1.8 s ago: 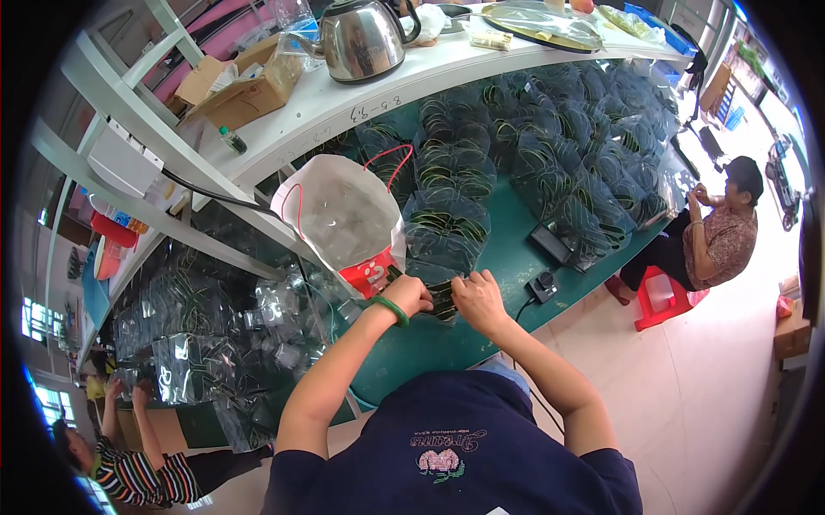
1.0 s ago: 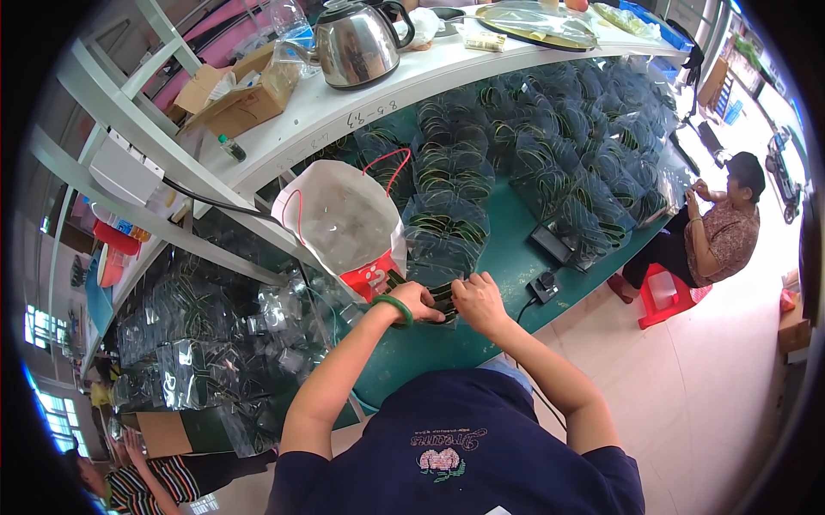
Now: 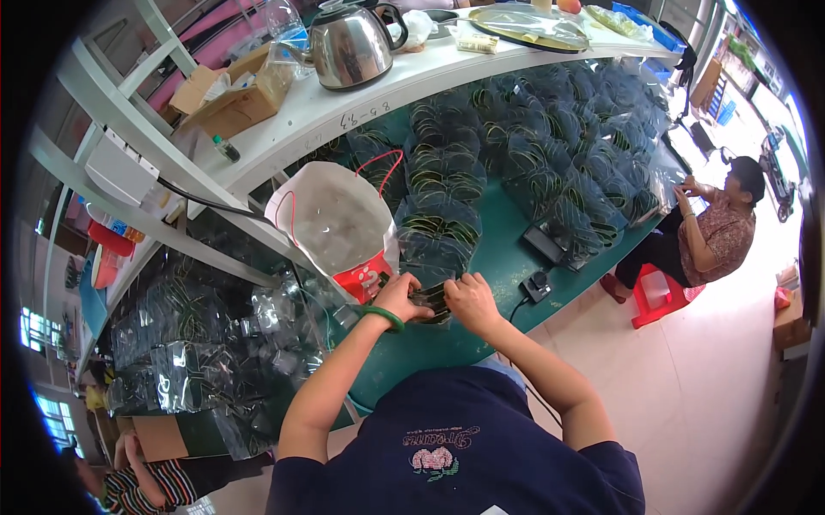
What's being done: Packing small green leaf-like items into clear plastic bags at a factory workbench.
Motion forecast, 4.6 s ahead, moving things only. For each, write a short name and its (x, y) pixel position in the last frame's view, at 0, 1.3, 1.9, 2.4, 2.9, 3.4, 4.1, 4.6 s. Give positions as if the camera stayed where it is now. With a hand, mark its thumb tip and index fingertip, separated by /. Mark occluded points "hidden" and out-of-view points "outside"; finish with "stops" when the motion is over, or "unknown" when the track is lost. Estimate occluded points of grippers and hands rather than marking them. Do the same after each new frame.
clear plastic bag of green leaves: (432, 300) (431, 305) (432, 309) (436, 308) (440, 313) (431, 316) (385, 323) (382, 325)
left hand: (429, 316)/(416, 286) (424, 320)/(431, 300) (429, 319)/(434, 304) (434, 308)/(430, 307) (441, 321)/(446, 309) (418, 305)/(421, 301) (332, 295)/(325, 289) (325, 331)/(319, 327)
right hand: (448, 294)/(453, 294) (446, 302)/(453, 296) (450, 306)/(456, 299) (456, 303)/(459, 295) (456, 308)/(459, 299) (453, 308)/(450, 298) (421, 325)/(413, 312) (402, 337)/(396, 314)

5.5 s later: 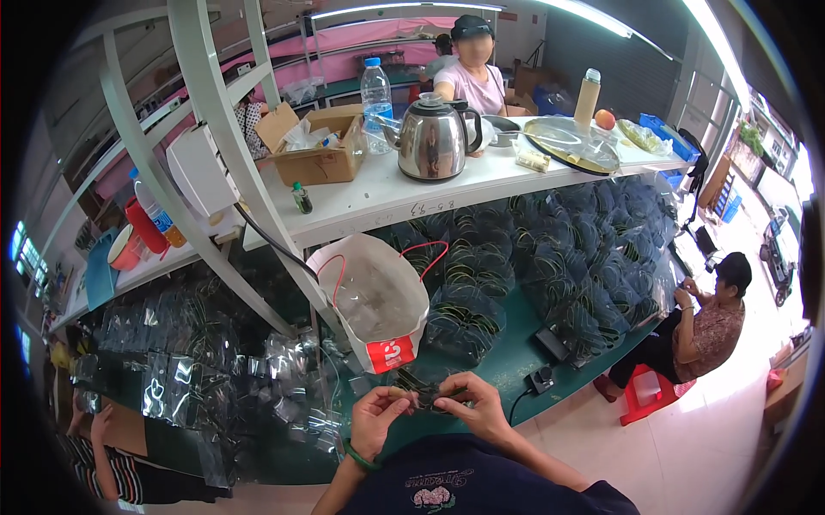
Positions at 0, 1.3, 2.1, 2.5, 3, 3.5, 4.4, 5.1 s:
small clear plastic packet: (423, 399) (426, 384) (426, 380) (417, 376) (430, 390) (433, 388) (430, 393) (426, 393)
left hand: (406, 402)/(405, 394) (414, 384)/(416, 378) (420, 376)/(420, 371) (410, 367)/(409, 362) (425, 387)/(427, 381) (408, 411)/(407, 387) (423, 418)/(413, 400) (428, 416)/(424, 398)
right hand: (442, 398)/(445, 387) (431, 386)/(434, 372) (426, 394)/(429, 364) (427, 389)/(434, 377) (429, 404)/(420, 392) (437, 387)/(427, 376) (441, 394)/(432, 389) (440, 395)/(432, 393)

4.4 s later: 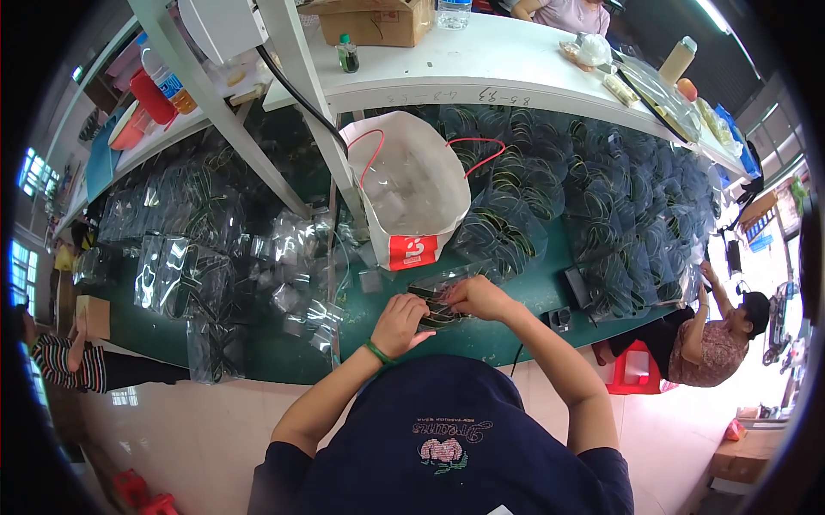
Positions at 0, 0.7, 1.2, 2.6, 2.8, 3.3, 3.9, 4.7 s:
left hand: (433, 334)/(427, 312) (440, 335)/(441, 314) (442, 336)/(438, 318) (465, 340)/(437, 307) (471, 336)/(438, 303) (451, 317)/(435, 305) (431, 301)/(427, 297) (420, 314)/(427, 303)
right hand: (456, 310)/(448, 303) (454, 311)/(446, 307) (454, 315)/(441, 312) (466, 298)/(453, 294) (464, 300)/(452, 294) (464, 298)/(453, 293) (465, 300)/(454, 292) (432, 303)/(436, 299)

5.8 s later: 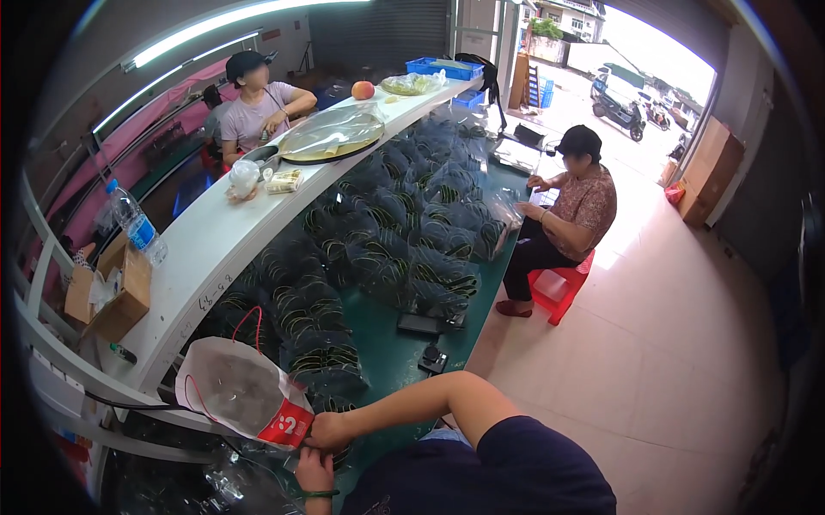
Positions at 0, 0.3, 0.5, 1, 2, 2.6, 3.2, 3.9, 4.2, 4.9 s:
left hand: (331, 458)/(320, 450) (335, 467)/(322, 456) (336, 467)/(326, 460) (334, 467)/(327, 462) (337, 470)/(332, 468) (330, 450)/(325, 449) (328, 454)/(327, 448) (331, 454)/(324, 439) (331, 453)/(326, 439) (347, 453)/(330, 430)
right hand: (332, 454)/(321, 441) (329, 458)/(320, 441) (330, 457)/(317, 441) (334, 449)/(321, 439) (337, 444)/(331, 441) (341, 436)/(334, 429) (342, 436)/(334, 429) (341, 439)/(336, 428) (344, 440)/(337, 433) (348, 438)/(340, 428)

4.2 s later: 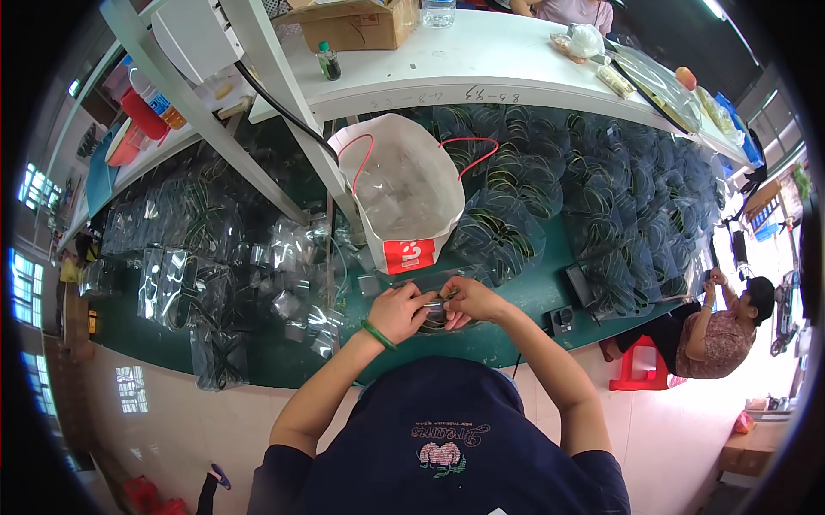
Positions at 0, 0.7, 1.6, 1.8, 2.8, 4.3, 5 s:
clear plastic bag of green leaves: (432, 314) (440, 309) (451, 302) (453, 301) (440, 313) (434, 315) (449, 288)
left hand: (425, 311)/(435, 296) (430, 321)/(442, 292) (424, 319)/(433, 292) (424, 320)/(436, 290) (429, 311)/(446, 287) (395, 339)/(400, 331) (423, 327)/(432, 315)
right hand: (444, 310)/(443, 299) (453, 313)/(454, 299) (460, 319)/(462, 316) (461, 321)/(462, 316) (440, 324)/(445, 309) (467, 326)/(455, 320) (457, 328)/(460, 325)

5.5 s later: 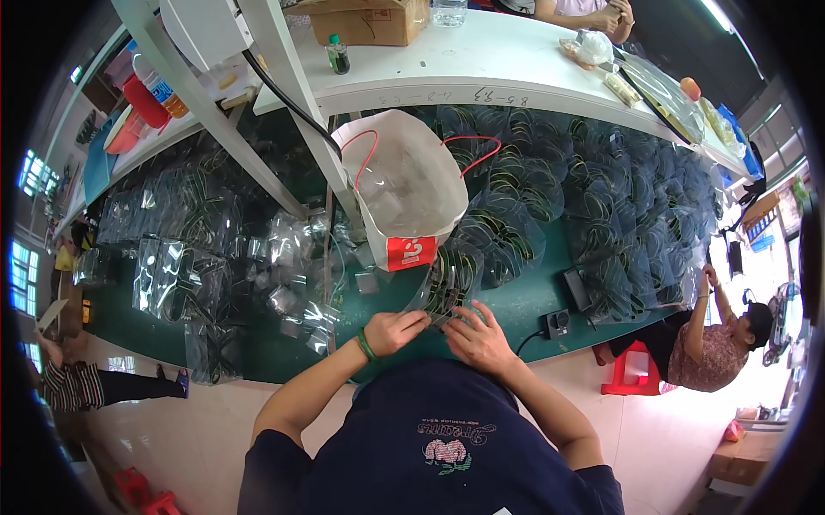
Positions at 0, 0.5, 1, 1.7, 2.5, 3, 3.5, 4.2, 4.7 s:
clear plastic bag of green leaves: (447, 283) (447, 285) (435, 288) (404, 315) (391, 301) (377, 303) (371, 302) stops
left hand: (417, 329)/(430, 320) (420, 333)/(425, 329) (392, 326)/(392, 308) (402, 340)/(394, 317) (412, 349)/(406, 339) (396, 337)/(391, 328) (399, 345)/(392, 328) stops
right hand: (454, 339)/(449, 327) (452, 342)/(447, 331) (481, 321)/(478, 305) (467, 344)/(460, 329) (434, 339)/(427, 326) (418, 328)/(409, 314) (424, 332)/(405, 324) (418, 331)/(403, 320) (416, 331)/(402, 318)

